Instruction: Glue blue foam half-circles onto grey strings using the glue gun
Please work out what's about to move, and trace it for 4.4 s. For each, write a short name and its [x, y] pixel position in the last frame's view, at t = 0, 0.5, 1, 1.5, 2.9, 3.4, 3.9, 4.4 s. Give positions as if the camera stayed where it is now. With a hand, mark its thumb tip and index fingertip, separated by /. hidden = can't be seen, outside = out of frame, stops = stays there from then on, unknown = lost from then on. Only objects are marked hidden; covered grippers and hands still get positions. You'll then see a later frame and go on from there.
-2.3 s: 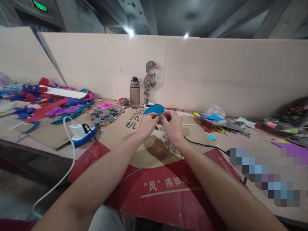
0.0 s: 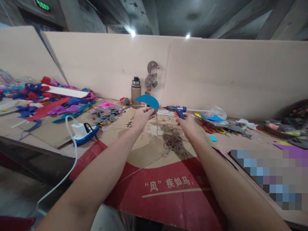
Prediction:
blue foam crescent with grey tip: [149, 100] [145, 100] [145, 100] [145, 100] [152, 102] [154, 102] [157, 103] [157, 103]
blue hot glue gun: [178, 110] [170, 106] [167, 108] [167, 108] [172, 124] [167, 123] stops
left hand: [155, 110]/[155, 111] [152, 109]/[151, 111] [152, 109]/[151, 111] [152, 109]/[152, 111] [158, 111]/[157, 114] [159, 112]/[159, 113] [162, 114]/[161, 115] [163, 113]/[162, 115]
right hand: [177, 118]/[178, 117] [167, 115]/[168, 113] [165, 116]/[165, 107] [165, 116]/[166, 106] [173, 122]/[179, 124] [162, 114]/[163, 116] [168, 112]/[168, 114] [168, 113]/[167, 115]

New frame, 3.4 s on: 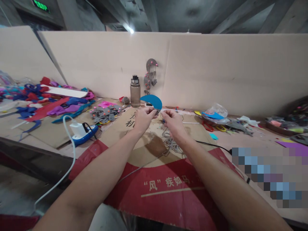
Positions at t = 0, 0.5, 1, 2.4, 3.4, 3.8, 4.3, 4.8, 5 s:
blue foam crescent with grey tip: [153, 100] [155, 102] [156, 101] [166, 106] [165, 102] [161, 101] [156, 101] stops
blue hot glue gun: [164, 122] [164, 122] [164, 122] [164, 122] [164, 122] [171, 123] [169, 116] [167, 106] [167, 106]
left hand: [158, 110]/[158, 112] [161, 112]/[160, 114] [162, 112]/[161, 114] [165, 116]/[164, 114] [153, 108]/[155, 109] [151, 106]/[152, 108] stops
right hand: [161, 112]/[162, 114] [167, 110]/[167, 112] [167, 111]/[166, 113] [165, 112]/[164, 116] [167, 117]/[166, 120] [173, 127]/[176, 127] unknown

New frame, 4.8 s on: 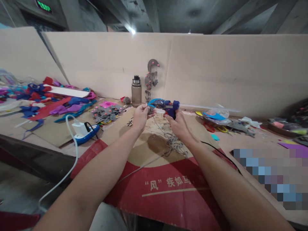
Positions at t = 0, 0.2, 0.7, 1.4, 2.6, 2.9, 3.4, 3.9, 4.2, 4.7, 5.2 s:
blue foam crescent with grey tip: [155, 101] [155, 101] [157, 102] [156, 101] [164, 102] [164, 104] [167, 104] [169, 105] [171, 104] [174, 104] [164, 104]
blue hot glue gun: [169, 106] [169, 106] [168, 107] [169, 107] [170, 123] [166, 122] stops
left hand: [150, 107]/[150, 108] [151, 107]/[151, 108] [152, 107]/[152, 108] [150, 106]/[150, 107] [154, 107]/[154, 107] [153, 108]/[155, 108] [156, 109]/[157, 109] [158, 110]/[158, 110] [159, 109]/[159, 110] [163, 111]/[162, 111] [166, 115]/[165, 114]
right hand: [166, 114]/[166, 107] [166, 114]/[166, 105] [166, 115]/[166, 107] [167, 115]/[168, 106] [172, 119]/[176, 121] [157, 115]/[160, 114] [162, 111]/[162, 113] [167, 110]/[167, 112] [168, 109]/[168, 111] [167, 111]/[168, 112] [165, 112]/[166, 115]

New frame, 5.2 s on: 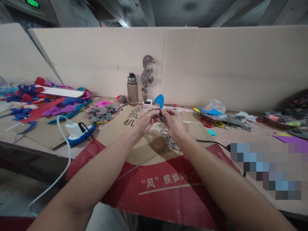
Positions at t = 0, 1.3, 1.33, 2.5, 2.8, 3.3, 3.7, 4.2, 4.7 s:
blue foam crescent with grey tip: [159, 101] [153, 101] [153, 101] [143, 97] [138, 97] [135, 99] [136, 100] [139, 99] [144, 100]
blue hot glue gun: [162, 119] [162, 119] [162, 119] [162, 119] [162, 119] [162, 119] [162, 119] [162, 119] [169, 122]
tangled grey string: [169, 140] [169, 140] [168, 140] [169, 140] [168, 141] [161, 136] [162, 138] [166, 142] [169, 140]
left hand: [161, 112]/[161, 111] [159, 113]/[157, 113] [159, 113]/[157, 113] [150, 105]/[148, 107] [146, 105]/[145, 106] [142, 106]/[141, 107] [145, 106]/[143, 108] [146, 106]/[145, 108] [150, 108]/[148, 111]
right hand: [160, 109]/[162, 112] [163, 112]/[167, 109] [163, 111]/[167, 110] [166, 113]/[168, 115] [165, 115]/[166, 117] [158, 119]/[159, 123] [158, 118]/[158, 122] [155, 121]/[154, 130] [173, 126]/[176, 126]

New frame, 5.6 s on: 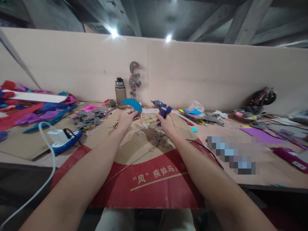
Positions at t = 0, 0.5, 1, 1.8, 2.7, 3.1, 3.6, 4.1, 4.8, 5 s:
blue foam crescent with grey tip: [133, 103] [132, 103] [134, 102] [134, 103] [131, 102] [135, 102] [142, 104] stops
blue hot glue gun: [162, 108] [154, 111] [151, 113] [151, 113] [156, 112] [157, 121] [154, 121] [150, 121] stops
left hand: [139, 112]/[139, 113] [140, 111]/[138, 114] [140, 112]/[139, 115] [140, 111]/[139, 114] [138, 109]/[137, 111] [141, 111]/[140, 112] [143, 113]/[144, 113] [146, 114]/[147, 115] stops
right hand: [158, 114]/[158, 114] [150, 118]/[151, 116] [150, 120]/[150, 116] [151, 120]/[152, 117] [154, 119]/[155, 118] [158, 124]/[161, 126] [147, 118]/[151, 115] [149, 113]/[149, 116] [152, 114]/[152, 116] [152, 114]/[152, 116]

